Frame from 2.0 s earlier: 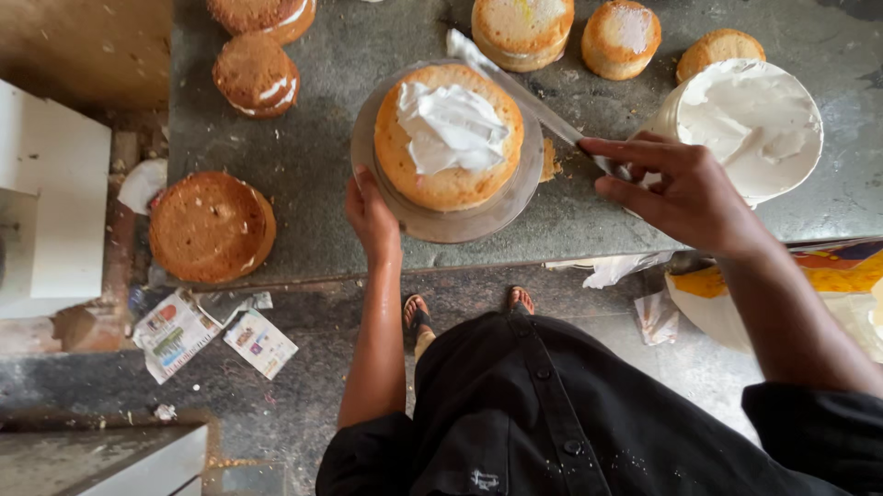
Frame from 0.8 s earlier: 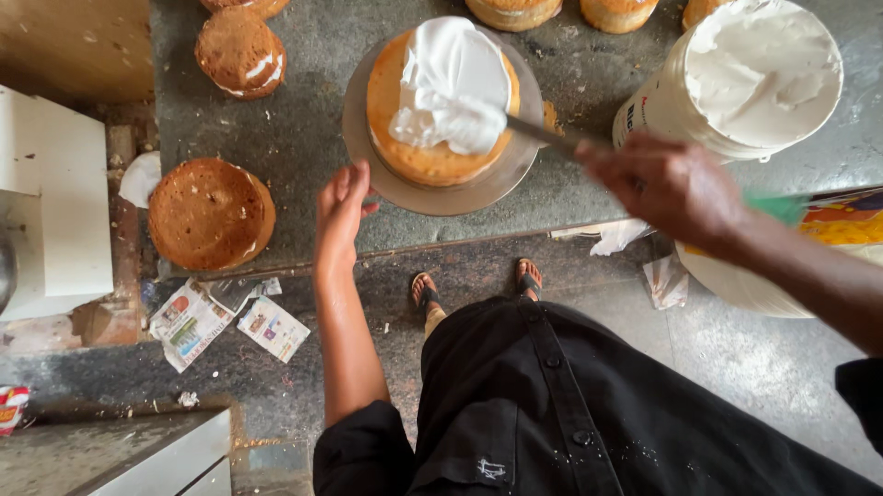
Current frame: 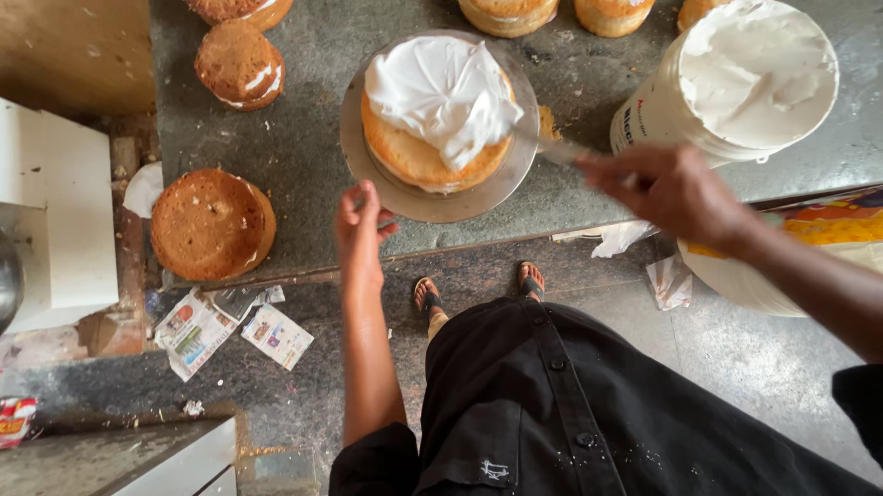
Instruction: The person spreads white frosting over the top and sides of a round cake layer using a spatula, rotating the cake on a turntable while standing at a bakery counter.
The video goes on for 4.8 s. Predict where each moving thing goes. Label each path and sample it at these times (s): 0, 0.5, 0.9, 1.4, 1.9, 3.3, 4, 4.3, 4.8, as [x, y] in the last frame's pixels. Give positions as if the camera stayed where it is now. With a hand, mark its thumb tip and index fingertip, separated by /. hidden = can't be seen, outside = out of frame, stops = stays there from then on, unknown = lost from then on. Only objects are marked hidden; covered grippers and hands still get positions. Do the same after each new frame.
long metal spatula with green handle: [579, 157] [604, 94] [583, 153] [605, 91] [568, 161] [572, 148] [552, 168] [542, 158] [584, 111]
left hand: [371, 187]/[378, 192] [405, 209]/[407, 204] [403, 203]/[400, 197] [385, 192]/[380, 194] [365, 181]/[373, 186] [388, 191]/[385, 194] [366, 185]/[373, 199] [409, 214]/[421, 225] [412, 209]/[421, 214]
right hand: [598, 175]/[584, 170] [628, 122]/[618, 108] [598, 174]/[589, 168] [625, 118]/[620, 105] [593, 188]/[580, 175] [588, 168]/[583, 169] [563, 190]/[557, 183] [564, 180]/[554, 170] [593, 130]/[588, 122]

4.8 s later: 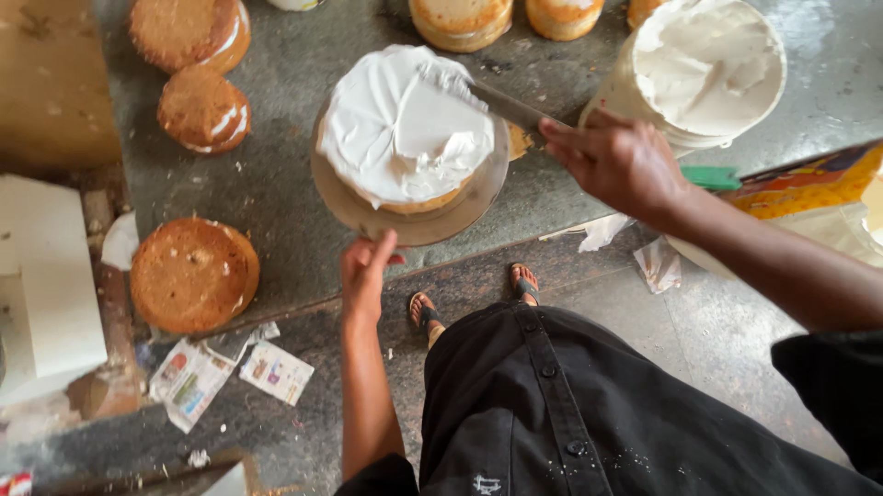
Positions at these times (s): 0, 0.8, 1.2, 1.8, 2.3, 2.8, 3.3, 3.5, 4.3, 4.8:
long metal spatula with green handle: [538, 121] [523, 178] [538, 191] [561, 205] [577, 168] [548, 146] [557, 143] [569, 134] [498, 143] [482, 125]
round cake with white frosting: [406, 128] [409, 127] [420, 133] [554, 91] [554, 91] [493, 58] [475, 38] [469, 60] [378, 99] [341, 108]
round metal cake turntable: [410, 152] [416, 147] [425, 152] [557, 111] [557, 111] [493, 84] [475, 64] [472, 89] [384, 122] [344, 128]
left hand: [387, 234]/[397, 236] [400, 233]/[413, 228] [321, 204]/[348, 203] [534, 204]/[470, 123] [304, 224]/[246, 214] [338, 137]/[345, 131] [345, 114]/[351, 101] [342, 127]/[354, 133] [303, 170]/[315, 173] [274, 154]/[326, 161]
right hand: [549, 139]/[544, 131] [533, 198]/[521, 186] [558, 220]/[544, 196] [580, 239]/[573, 211] [586, 202]/[583, 173] [562, 188]/[562, 153] [565, 184]/[572, 151] [586, 182]/[589, 154] [527, 175]/[516, 154] [503, 157]/[496, 137]

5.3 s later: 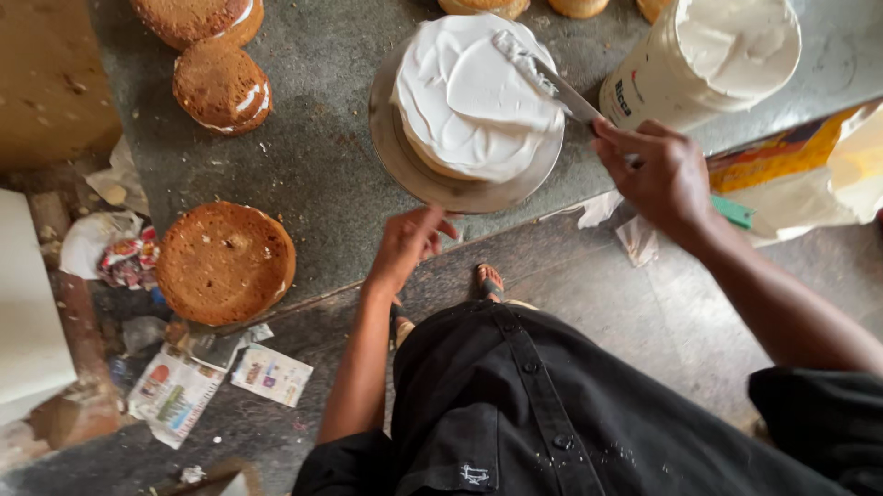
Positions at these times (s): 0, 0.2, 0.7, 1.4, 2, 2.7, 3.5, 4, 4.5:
long metal spatula with green handle: [586, 113] [555, 166] [573, 129] [582, 133] [573, 139] [557, 160] [585, 139] [821, 54] hidden
left hand: [433, 211]/[447, 229] [425, 203]/[436, 215] [429, 206]/[430, 209] [429, 213]/[425, 217] [350, 76]/[368, 114] [470, 232]/[463, 223] [419, 198]/[420, 216] [467, 218]/[467, 213] [444, 217]/[445, 221]
right hand: [595, 151]/[591, 145] [574, 192]/[568, 190] [592, 154]/[581, 137] [597, 152]/[589, 134] [590, 163]/[586, 153] [572, 194]/[567, 169] [605, 169]/[608, 181] [813, 92]/[826, 52] unknown

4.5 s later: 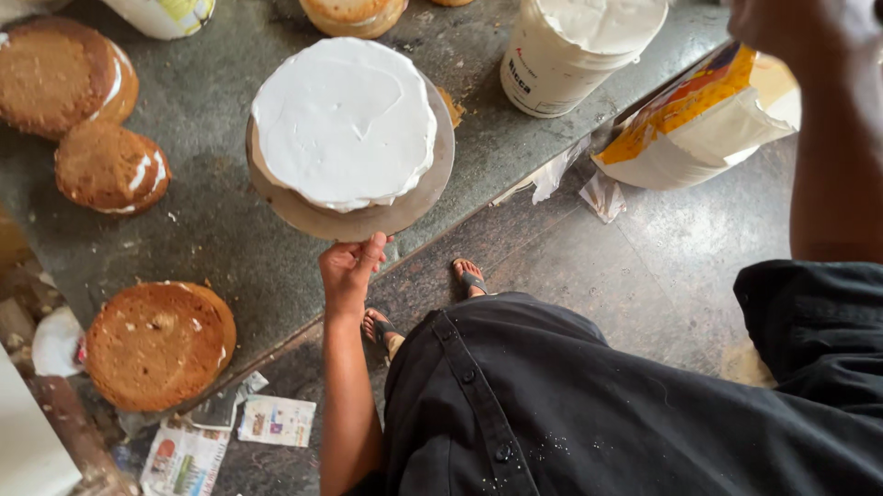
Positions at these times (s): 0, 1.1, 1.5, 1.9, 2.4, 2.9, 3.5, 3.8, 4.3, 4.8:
long metal spatula with green handle: hidden [483, 103] [427, 143] [341, 183] [317, 172] [290, 163] outside [468, 44] [481, 67] [558, 45]
round cake with white frosting: [344, 124] [348, 121] [347, 113] [347, 115] [357, 124] [342, 118] [342, 114] [351, 120] [381, 112] [339, 94]
round metal cake turntable: [350, 147] [350, 140] [347, 141] [345, 142] [355, 147] [343, 143] [343, 141] [352, 142] [373, 137] [346, 120]
left hand: [379, 238]/[383, 240] [369, 232]/[377, 232] [359, 228]/[368, 226] [333, 219]/[345, 218] [340, 213]/[347, 210] [327, 210]/[340, 212] [373, 223]/[392, 232] [379, 224]/[392, 231] [363, 221]/[377, 229] [338, 217]/[353, 234]

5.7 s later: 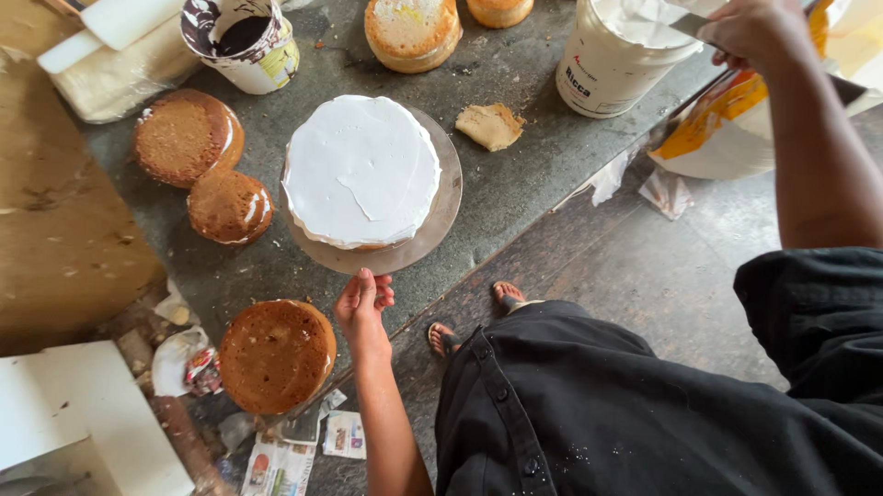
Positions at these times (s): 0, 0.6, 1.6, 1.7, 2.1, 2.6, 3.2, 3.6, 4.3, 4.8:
long metal spatula with green handle: [697, 26] [598, 98] [276, 259] [269, 266] [250, 247] [279, 236] [266, 242] [307, 234] [313, 255] [236, 227]
round cake with white frosting: [362, 172] [328, 189] [339, 178] [339, 178] [332, 180] [337, 178] [335, 174] [337, 176] [330, 187] [333, 183]
round metal cake turntable: [371, 189] [343, 201] [342, 198] [342, 198] [336, 199] [339, 198] [335, 194] [340, 193] [334, 204] [335, 202]
left hand: [365, 271]/[379, 276] [324, 284]/[348, 292] [338, 261]/[352, 259] [341, 259]/[354, 257] [345, 259]/[360, 257] [343, 263]/[355, 261] [374, 261]/[389, 261] [374, 261]/[389, 261] [317, 264]/[330, 259] [380, 264]/[393, 266]
right hand: [706, 35]/[705, 38] [624, 106]/[611, 95] [308, 235]/[265, 238] [293, 239]/[256, 238] [273, 220]/[255, 210] [309, 206]/[281, 200] [304, 177]/[289, 178] [336, 189]/[311, 187] [352, 219]/[329, 215] [273, 174]/[240, 174]

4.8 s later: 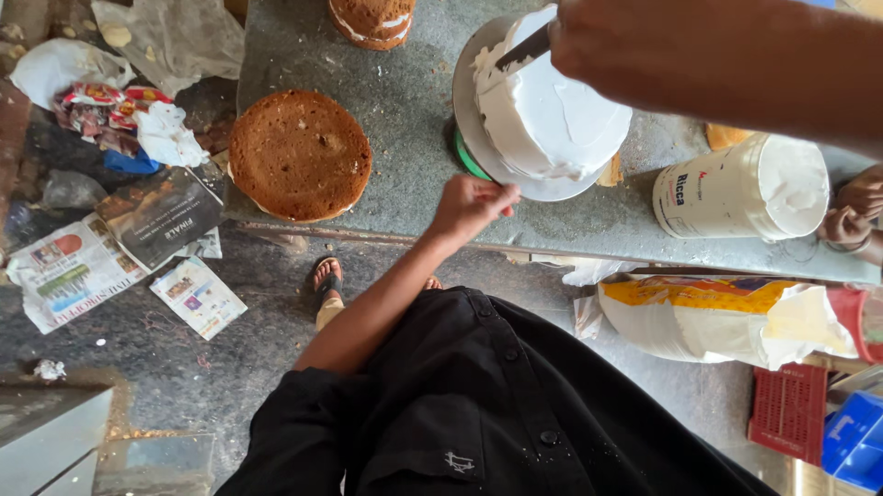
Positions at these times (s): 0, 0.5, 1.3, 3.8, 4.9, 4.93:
long metal spatula with green handle: [535, 44] [556, 125] [552, 105] hidden [810, 248] [810, 251]
round cake with white frosting: [555, 94] [541, 90] [548, 103] [574, 106] [553, 115] [553, 115]
round metal cake turntable: [537, 109] [526, 108] [533, 119] [556, 121] [545, 132] [545, 132]
left hand: [516, 189]/[513, 200] [460, 147]/[464, 158] [467, 152]/[468, 164] [472, 135]/[475, 158] [479, 173]/[474, 186] [479, 173]/[474, 187]
right hand: [630, 39]/[613, 10] [626, 139]/[612, 112] [624, 109]/[625, 92] [771, 128]/[778, 126] [820, 250]/[819, 253] [816, 253]/[815, 255]

